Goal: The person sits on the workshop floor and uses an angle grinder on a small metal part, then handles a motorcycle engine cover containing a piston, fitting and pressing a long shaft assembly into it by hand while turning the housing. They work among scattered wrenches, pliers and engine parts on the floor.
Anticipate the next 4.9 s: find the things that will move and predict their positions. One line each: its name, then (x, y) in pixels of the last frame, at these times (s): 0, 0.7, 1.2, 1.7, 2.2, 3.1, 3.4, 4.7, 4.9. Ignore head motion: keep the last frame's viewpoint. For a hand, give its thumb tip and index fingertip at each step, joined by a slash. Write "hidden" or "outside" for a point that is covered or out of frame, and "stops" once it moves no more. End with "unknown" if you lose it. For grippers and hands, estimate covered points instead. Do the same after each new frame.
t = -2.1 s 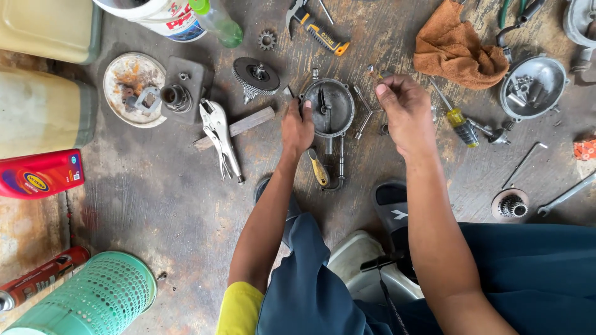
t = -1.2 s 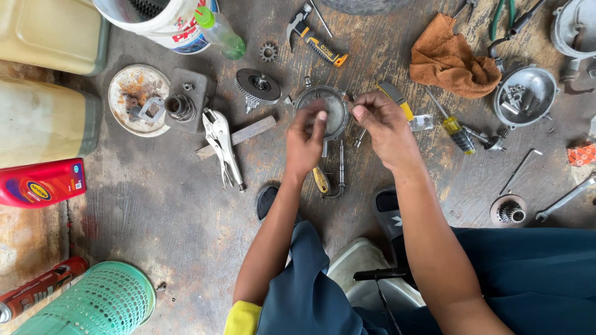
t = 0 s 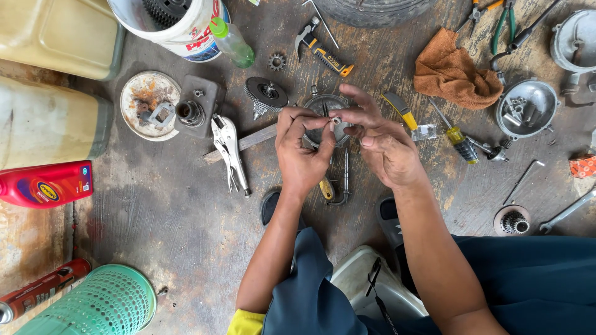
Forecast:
long steel shaft with lever arm: (346, 178) (346, 178) (346, 178) hidden hidden (349, 171) (350, 172) outside outside
small metal washer: (336, 121) (305, 120) (208, 167) (177, 136) hidden hidden hidden hidden hidden
left hand: (331, 126)/(325, 122) (303, 131)/(299, 129) (209, 170)/(212, 173) (179, 138)/(181, 144) (155, 114)/(154, 124) (357, 194)/(344, 193) (347, 197)/(345, 197) (401, 312)/(385, 297) (408, 307)/(399, 316)
right hand: (371, 144)/(344, 118) (380, 129)/(363, 109) (316, 152)/(300, 135) (290, 159)/(275, 145) (186, 113)/(163, 97) (398, 129)/(401, 104) (391, 133)/(393, 108) outside outside

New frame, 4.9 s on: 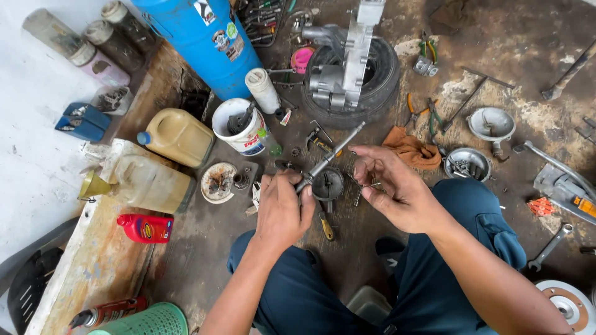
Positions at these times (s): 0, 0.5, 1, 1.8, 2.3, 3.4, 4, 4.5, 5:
long steel shaft with lever arm: (326, 161) (334, 157) (333, 158) (334, 158) (336, 159) (338, 162) (336, 159) (335, 161) (337, 165)
left hand: (308, 190)/(296, 180) (313, 189)/(304, 181) (315, 190)/(303, 180) (314, 191)/(302, 181) (319, 192)/(307, 180) (323, 195)/(311, 184) (317, 186)/(306, 182) (314, 184)/(307, 186) (321, 186)/(312, 185)
right hand: (365, 194)/(354, 151) (360, 197)/(356, 142) (358, 200)/(352, 147) (361, 196)/(359, 143) (352, 208)/(343, 155) (351, 201)/(336, 165) (355, 198)/(340, 159) (358, 189)/(355, 154) (347, 174)/(368, 153)

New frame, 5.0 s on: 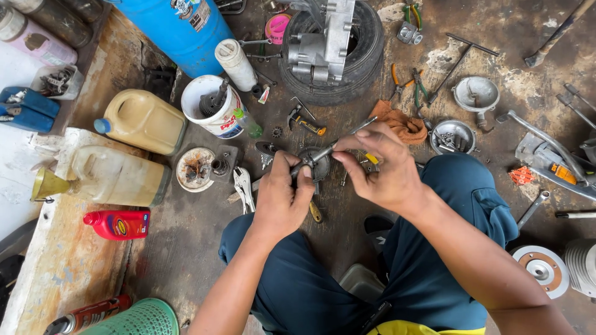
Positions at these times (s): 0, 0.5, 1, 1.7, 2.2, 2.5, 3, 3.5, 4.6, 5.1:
long steel shaft with lever arm: (330, 149) (335, 174) (335, 151) (332, 133) (336, 145) (338, 145) (334, 139) (331, 136) (326, 131) (326, 129)
left hand: (309, 170)/(299, 169) (314, 187)/(305, 178) (298, 168)/(295, 173) (295, 157)/(300, 168) (313, 166)/(304, 169) (319, 170)/(306, 168) (314, 168)/(304, 166) (309, 162)/(305, 168) (295, 155)/(304, 172) (296, 155)/(303, 172)
right hand: (337, 155)/(363, 132) (347, 154)/(354, 102) (372, 166)/(431, 136) (336, 150)/(385, 128) (342, 156)/(367, 151) (377, 140)/(390, 117) (358, 170)/(340, 137) (358, 171)/(337, 136) (356, 163)/(331, 138) (353, 165)/(325, 142)

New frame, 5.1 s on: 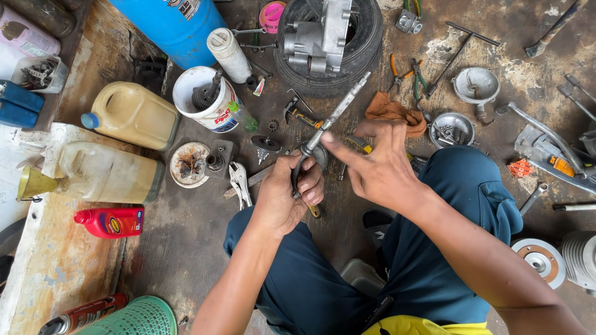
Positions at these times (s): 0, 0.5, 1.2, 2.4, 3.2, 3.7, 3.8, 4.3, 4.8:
long steel shaft with lever arm: (327, 125) (333, 129) (337, 123) (343, 132) (345, 135) (346, 130) (346, 133) (342, 123) (337, 123)
left hand: (296, 153)/(303, 170) (299, 151)/(307, 168) (323, 162)/(313, 157) (319, 168)/(317, 162) (321, 168)/(318, 159) (322, 168)/(314, 160) (322, 168)/(313, 162) (319, 161)/(310, 164) (308, 155)/(315, 163)
right hand: (354, 161)/(325, 138) (355, 181)/(334, 130) (368, 188)/(341, 132) (370, 159)/(332, 138) (372, 159)/(344, 128) (362, 166)/(330, 147) (367, 160)/(337, 137) (360, 168)/(326, 149) (366, 157)/(345, 133)

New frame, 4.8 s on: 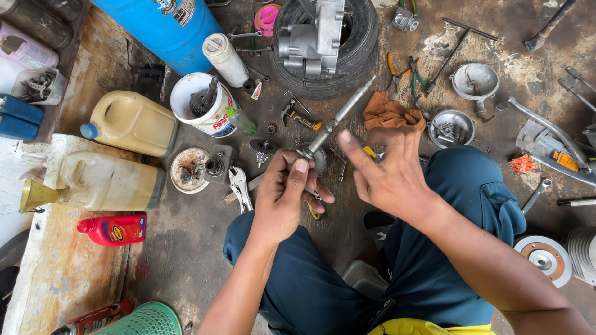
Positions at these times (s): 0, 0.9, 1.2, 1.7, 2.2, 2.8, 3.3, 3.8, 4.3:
long steel shaft with lever arm: (330, 128) (331, 131) (330, 129) (326, 130) (321, 128) (330, 133) (341, 140) (345, 144) (334, 132)
left hand: (301, 161)/(310, 168) (297, 158)/(310, 173) (296, 157)/(310, 174) (298, 156)/(309, 179) (295, 156)/(303, 180) (301, 159)/(309, 184) (311, 164)/(317, 185) (323, 170)/(314, 174) (303, 158)/(311, 179)
right hand: (361, 160)/(338, 137) (360, 159)/(325, 144) (362, 154)/(333, 131) (360, 157)/(331, 133) (361, 163)/(318, 150) (364, 157)/(326, 142) (366, 157)/(335, 129) (371, 159)/(340, 135) (371, 157)/(339, 143)

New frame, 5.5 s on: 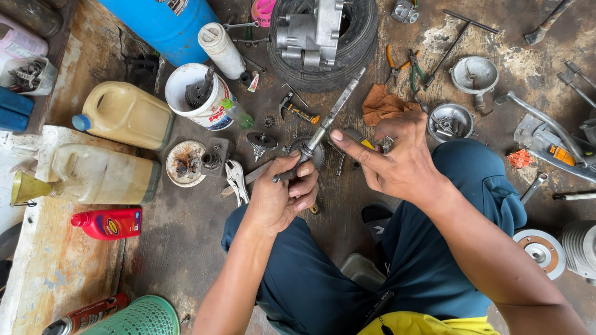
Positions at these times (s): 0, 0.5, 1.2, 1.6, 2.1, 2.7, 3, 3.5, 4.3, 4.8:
long steel shaft with lever arm: (325, 125) (321, 122) (325, 118) (331, 116) (331, 114) (336, 119) (352, 137) (353, 133) (347, 132) (346, 127)
left hand: (292, 153)/(299, 174) (293, 149)/(301, 174) (306, 148)/(302, 152) (314, 154)/(304, 149) (315, 154)/(308, 148) (315, 154)/(314, 148) (320, 168)/(328, 162) (323, 165)/(325, 158) (321, 162)/(315, 156) (318, 158)/(311, 153)
right hand: (369, 150)/(335, 139) (355, 188)/(323, 146) (367, 177)/(334, 144) (369, 182)/(332, 147) (375, 179)/(349, 155) (377, 173)/(350, 135) (373, 163)/(347, 133) (376, 160)/(347, 140) (375, 163)/(353, 147) (368, 166)/(344, 156)

